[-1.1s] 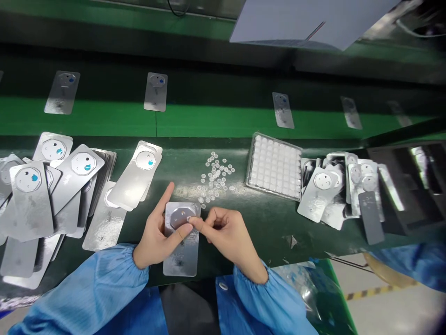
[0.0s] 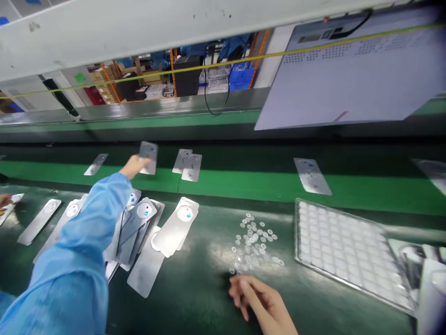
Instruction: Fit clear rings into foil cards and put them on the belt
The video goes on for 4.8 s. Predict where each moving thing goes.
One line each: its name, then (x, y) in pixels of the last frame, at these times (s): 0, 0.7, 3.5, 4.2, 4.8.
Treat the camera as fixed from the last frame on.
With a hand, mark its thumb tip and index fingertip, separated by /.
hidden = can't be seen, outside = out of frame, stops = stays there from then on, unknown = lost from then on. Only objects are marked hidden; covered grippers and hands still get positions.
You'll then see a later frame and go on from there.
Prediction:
silver foil card: (148, 158) (204, 276) hidden hidden hidden
silver foil card: (181, 161) (181, 161) (173, 207) (212, 294) (213, 294)
left hand: (173, 168)/(172, 169) (217, 261)/(212, 276) (184, 217)/(187, 215) (227, 277)/(229, 263) (215, 267)/(229, 264)
right hand: (238, 276)/(227, 282) (225, 280)/(214, 262) (207, 253)/(201, 248) (237, 293)/(228, 275) (229, 285)/(220, 281)

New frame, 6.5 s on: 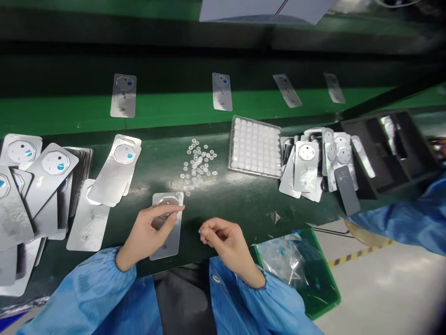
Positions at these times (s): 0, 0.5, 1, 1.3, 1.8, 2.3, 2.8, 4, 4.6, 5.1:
silver foil card: (166, 226) (168, 234) (167, 232) (167, 233) (166, 233) (167, 234) (169, 234) (171, 235) (167, 97) (146, 94)
silver foil card: (123, 96) (123, 96) (123, 96) (123, 96) (123, 96) (123, 96) (123, 96) (123, 96) outside (53, 101)
small clear ring: (201, 231) (185, 222) (184, 222) (184, 222) (184, 223) (184, 223) (181, 218) hidden hidden hidden
left hand: (179, 217)/(182, 207) (187, 230)/(192, 218) (188, 229)/(189, 220) (185, 226)/(188, 218) (181, 226)/(187, 226) (185, 228)/(189, 220) (177, 223)/(179, 208) (175, 216)/(165, 186) (62, 110)/(44, 86) (84, 111)/(89, 117)
right hand: (198, 229)/(199, 240) (185, 217)/(190, 234) (184, 220)/(185, 233) (182, 223)/(184, 232) (182, 227)/(186, 237) (182, 225)/(184, 230) (182, 218)/(182, 224) (175, 213)/(193, 216) (158, 94)/(168, 102) (128, 164)/(128, 164)

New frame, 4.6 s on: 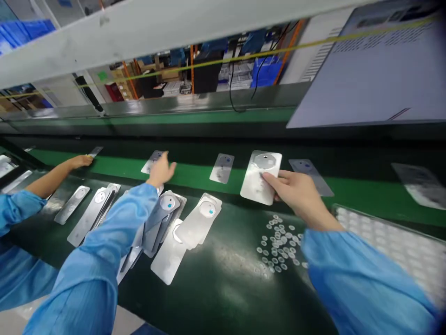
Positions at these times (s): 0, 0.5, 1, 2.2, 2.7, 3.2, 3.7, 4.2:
silver foil card: (261, 177) (244, 172) stops
silver foil card: (153, 162) (203, 174) (233, 272) (239, 276) (240, 275) (237, 275) (237, 285) (233, 282)
small clear ring: hidden hidden hidden hidden hidden outside (256, 287) (250, 281)
left hand: (188, 172)/(184, 159) (209, 179)/(204, 180) (241, 255)/(238, 242) (244, 260)/(246, 249) (242, 256)/(237, 239) (241, 260)/(235, 236) (255, 291)/(264, 286) (252, 289)/(254, 268)
right hand: (256, 175)/(259, 178) (223, 217)/(217, 215) (255, 274)/(246, 263) outside outside/(264, 303) outside (253, 285)/(258, 303) (252, 277)/(251, 291)

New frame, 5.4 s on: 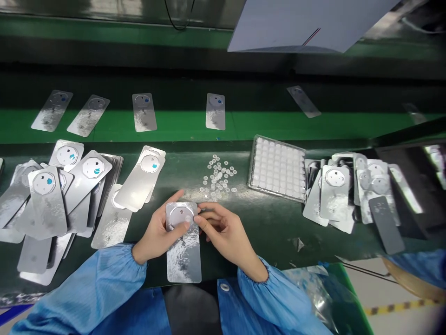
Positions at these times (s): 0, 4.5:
silver foil card: (183, 242) (77, 118)
silver foil card: (215, 111) (194, 202)
left hand: (192, 221)/(183, 190) (182, 203)/(189, 196)

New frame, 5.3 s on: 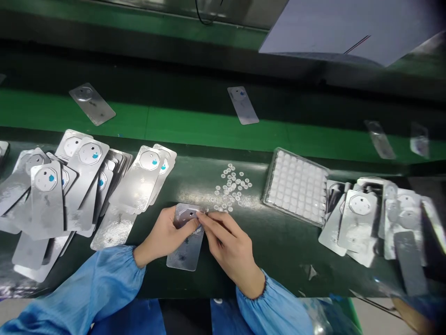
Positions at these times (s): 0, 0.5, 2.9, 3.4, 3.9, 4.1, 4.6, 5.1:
silver foil card: (242, 104) (242, 104) hidden hidden (335, 312) (208, 265) (186, 244) (188, 243)
right hand: (208, 223)/(193, 212) (204, 223)/(196, 220) (275, 241)/(268, 232) (294, 244)/(286, 235) (226, 243)/(216, 248) (197, 241)/(201, 260) (215, 231)/(204, 231) (204, 228)/(195, 222)

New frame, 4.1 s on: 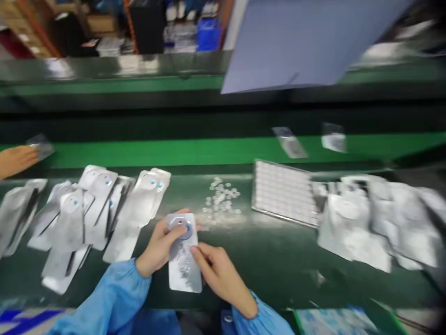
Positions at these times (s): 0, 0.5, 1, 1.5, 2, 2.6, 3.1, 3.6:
small clear ring: hidden hidden hidden hidden hidden (237, 212) (237, 215) (193, 238)
left hand: (188, 227)/(187, 213) (189, 231)/(190, 220) (184, 229)/(194, 223) (182, 226)/(191, 219) (184, 223)/(187, 218) (187, 225)/(189, 218) (184, 227)/(181, 214) (193, 240)/(195, 235)
right hand: (188, 248)/(196, 268) (203, 238)/(196, 240) (195, 237)/(187, 232) (194, 245)/(188, 246) (361, 314)/(360, 313) (239, 215)/(235, 211) (237, 209)/(235, 222) (194, 234)/(196, 249)

